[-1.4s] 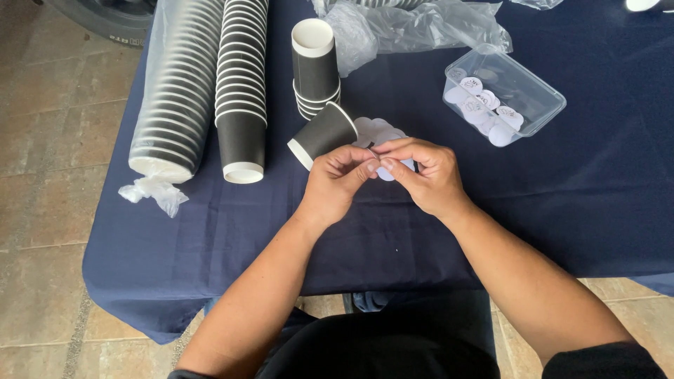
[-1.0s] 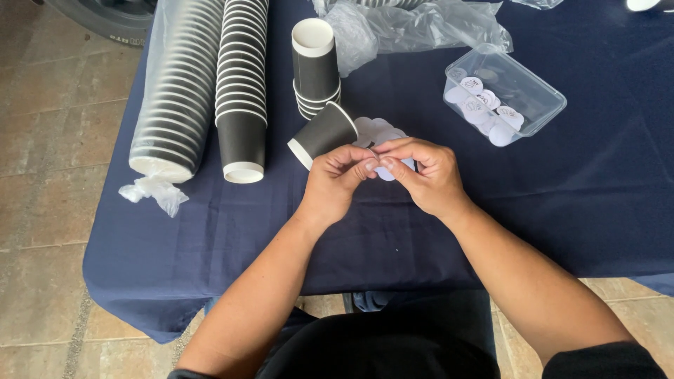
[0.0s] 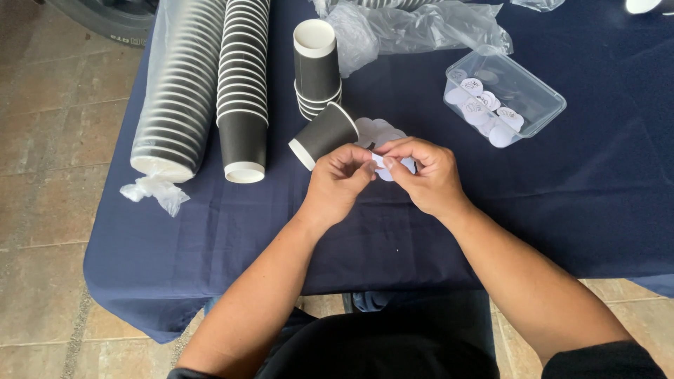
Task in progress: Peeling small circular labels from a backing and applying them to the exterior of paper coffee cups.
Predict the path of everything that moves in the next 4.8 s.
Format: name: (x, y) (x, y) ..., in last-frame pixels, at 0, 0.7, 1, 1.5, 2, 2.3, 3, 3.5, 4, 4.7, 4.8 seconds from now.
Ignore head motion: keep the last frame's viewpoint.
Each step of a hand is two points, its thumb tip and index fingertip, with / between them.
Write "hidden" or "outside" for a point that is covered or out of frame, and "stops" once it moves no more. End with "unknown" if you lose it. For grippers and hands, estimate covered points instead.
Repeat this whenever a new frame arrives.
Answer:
black paper cup: (324, 136) (324, 136) (324, 136) (333, 132) (362, 145) (355, 143) (355, 141) (357, 144) (361, 152) stops
round white logo sticker: (378, 161) (393, 174) (380, 179) (393, 143) (408, 124) (403, 141) (398, 149) (386, 160) (382, 155) (369, 161) (370, 160)
left hand: (378, 164)/(380, 161) (385, 173)/(372, 166) (382, 172)/(367, 166) (340, 161)/(311, 120) (339, 131)/(360, 148) (354, 140)/(351, 138) (351, 144)/(346, 135) (349, 142)/(351, 136) (356, 146)/(368, 146) (346, 152)/(363, 144) (346, 152)/(362, 145)
right hand: (382, 160)/(383, 158) (392, 169)/(382, 161) (387, 173)/(383, 166) (405, 140)/(404, 136) (423, 137)/(419, 126) (419, 140)/(414, 135) (412, 145)/(407, 142) (397, 159)/(394, 154) (394, 152)/(391, 149) (376, 158)/(374, 153) (376, 156)/(376, 152)

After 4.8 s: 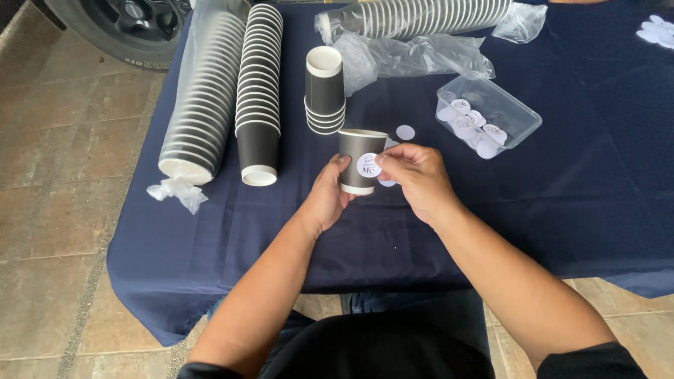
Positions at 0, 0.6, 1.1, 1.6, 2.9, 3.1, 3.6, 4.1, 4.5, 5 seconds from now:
black paper cup: (360, 161) (360, 161) (359, 161) (354, 163) (306, 37) (319, 51) (323, 73) stops
black paper cup: (258, 154) (258, 154) (258, 154) (258, 154) (258, 154) (258, 154) (258, 152) (259, 150) (261, 177) (313, 181)
round white logo sticker: (370, 165) (368, 164) (363, 164) (355, 168) (320, 52) (326, 64) (334, 87) stops
left hand: (348, 158)/(362, 152) (365, 159)/(364, 155) (370, 158)/(368, 153) (357, 156)/(359, 162) (318, 58)/(271, 16) (328, 59)/(290, 15) (309, 92)/(259, 54) (276, 149)/(237, 132) (275, 166)/(231, 131) (321, 177)/(297, 133)
right hand: (375, 160)/(375, 157) (376, 160)/(373, 155) (371, 160)/(379, 152) (360, 172)/(377, 130) (384, 160)/(392, 136) (383, 161)/(390, 138) (375, 166)/(375, 155) (341, 177)/(333, 165) (296, 172)/(280, 142) (462, 93)/(456, 87)

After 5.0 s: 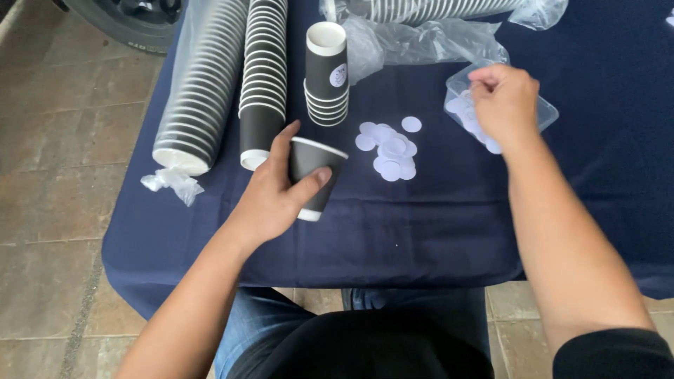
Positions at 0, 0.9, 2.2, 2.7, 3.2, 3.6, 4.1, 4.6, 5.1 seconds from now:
black paper cup: (313, 177) (347, 155) (350, 140) stops
round white logo sticker: hidden (481, 90) (378, 160) stops
left hand: (322, 172)/(298, 124) (354, 136)/(322, 120) (380, 169)/(380, 163) stops
right hand: (475, 83)/(469, 77) (494, 88)/(490, 82) (381, 172)/(381, 168) stops

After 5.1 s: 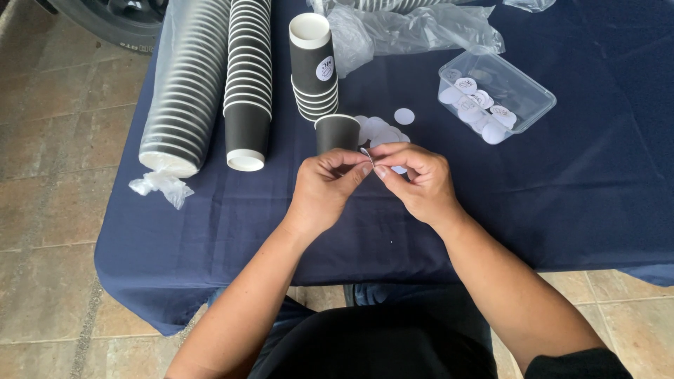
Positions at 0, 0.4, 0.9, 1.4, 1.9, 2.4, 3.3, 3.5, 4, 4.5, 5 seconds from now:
round white logo sticker: (368, 156) (368, 156) (367, 156) (368, 156) (368, 156) (369, 158) (369, 156) (369, 156) (369, 156) (375, 164) (379, 194)
left hand: (373, 165)/(373, 159) (374, 165)/(373, 159) (372, 167)/(373, 160) (372, 167)/(373, 160) (372, 167)/(373, 160) (373, 169)/(373, 161) (376, 164)/(374, 161) (376, 164)/(375, 162) (376, 165)/(375, 163) (363, 172)/(367, 170) (372, 177)/(354, 149)
right hand: (373, 169)/(375, 165) (374, 167)/(375, 165) (374, 168)/(375, 165) (374, 169)/(375, 166) (375, 170)/(376, 167) (375, 168)/(376, 168) (377, 169)/(378, 168) (378, 169)/(378, 168) (376, 172)/(380, 168) (389, 158)/(388, 155) (378, 178)/(369, 175)

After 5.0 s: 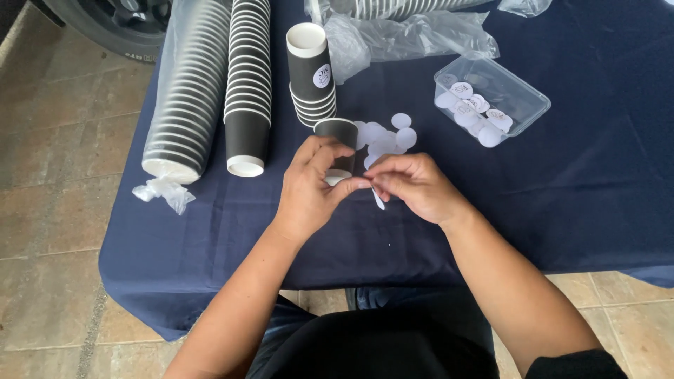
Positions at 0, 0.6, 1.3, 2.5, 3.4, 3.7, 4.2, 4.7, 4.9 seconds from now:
black paper cup: (337, 146) (336, 150) (365, 162) (362, 162) (355, 169) (356, 169) (357, 172) stops
round white logo sticker: (377, 197) (371, 164) (426, 89) (389, 161) (365, 174) (364, 174) (360, 178) (363, 181) (357, 181)
left hand: (369, 179)/(351, 153) (353, 156)/(320, 140) (355, 150)/(366, 156) (352, 160)/(365, 154) (344, 155)/(364, 156) (348, 155)/(364, 154) (373, 177)/(360, 157) (387, 189)/(359, 152) (371, 174)/(357, 152)
right hand: (375, 181)/(367, 178) (384, 163)/(379, 160) (389, 157)/(429, 103) (404, 162)/(399, 159) (377, 175)/(376, 175) (377, 174)/(376, 175) (373, 175)/(387, 170) (377, 183)/(394, 150) (375, 193)/(391, 153)

